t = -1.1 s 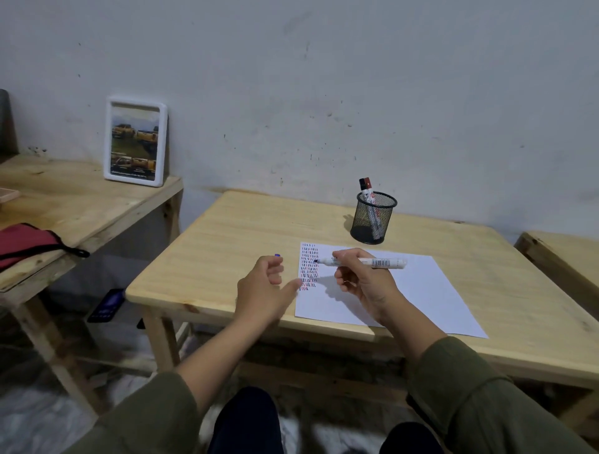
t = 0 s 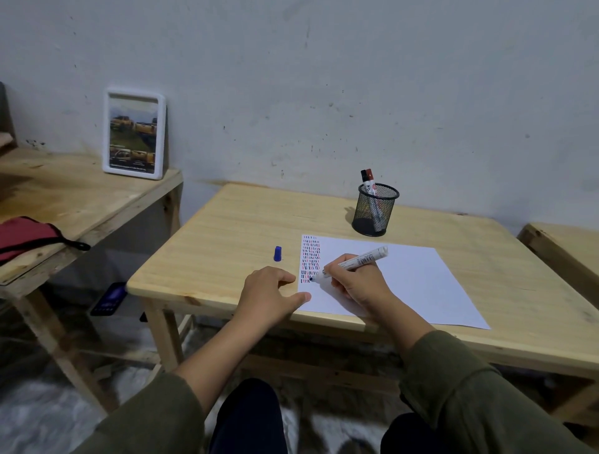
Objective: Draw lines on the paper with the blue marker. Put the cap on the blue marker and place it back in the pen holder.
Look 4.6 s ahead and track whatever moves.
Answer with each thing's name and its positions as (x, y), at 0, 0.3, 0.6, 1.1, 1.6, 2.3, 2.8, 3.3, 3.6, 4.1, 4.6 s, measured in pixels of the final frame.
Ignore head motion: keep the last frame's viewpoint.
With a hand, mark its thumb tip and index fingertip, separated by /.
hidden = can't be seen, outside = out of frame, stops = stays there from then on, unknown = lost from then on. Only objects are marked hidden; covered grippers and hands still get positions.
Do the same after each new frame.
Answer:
white marker with blue tip: (350, 265) (352, 264) (355, 263) (359, 249) (360, 228) (363, 227) (371, 222) (342, 218) (361, 208) (397, 157) (372, 193)
blue marker cap: (278, 254) (278, 254) (278, 254) (279, 251) (300, 229) (319, 225) (325, 223) (305, 197) (353, 166) (407, 125) (371, 167)
left hand: (310, 288)/(293, 268) (310, 289)/(292, 270) (310, 289)/(292, 271) (282, 253)/(284, 238) (297, 228)/(301, 225) (318, 217)/(323, 226) (321, 219)/(326, 221) (302, 199)/(301, 190) (349, 170)/(351, 161) (371, 181)/(361, 175) (370, 191)/(362, 184)
right hand: (328, 266)/(325, 273) (328, 269)/(327, 276) (332, 264)/(329, 269) (333, 248)/(335, 251) (332, 226)/(330, 225) (333, 225)/(330, 224) (338, 218)/(340, 222) (359, 202)/(337, 212) (360, 205)/(357, 183) (393, 159)/(406, 115) (371, 187)/(365, 164)

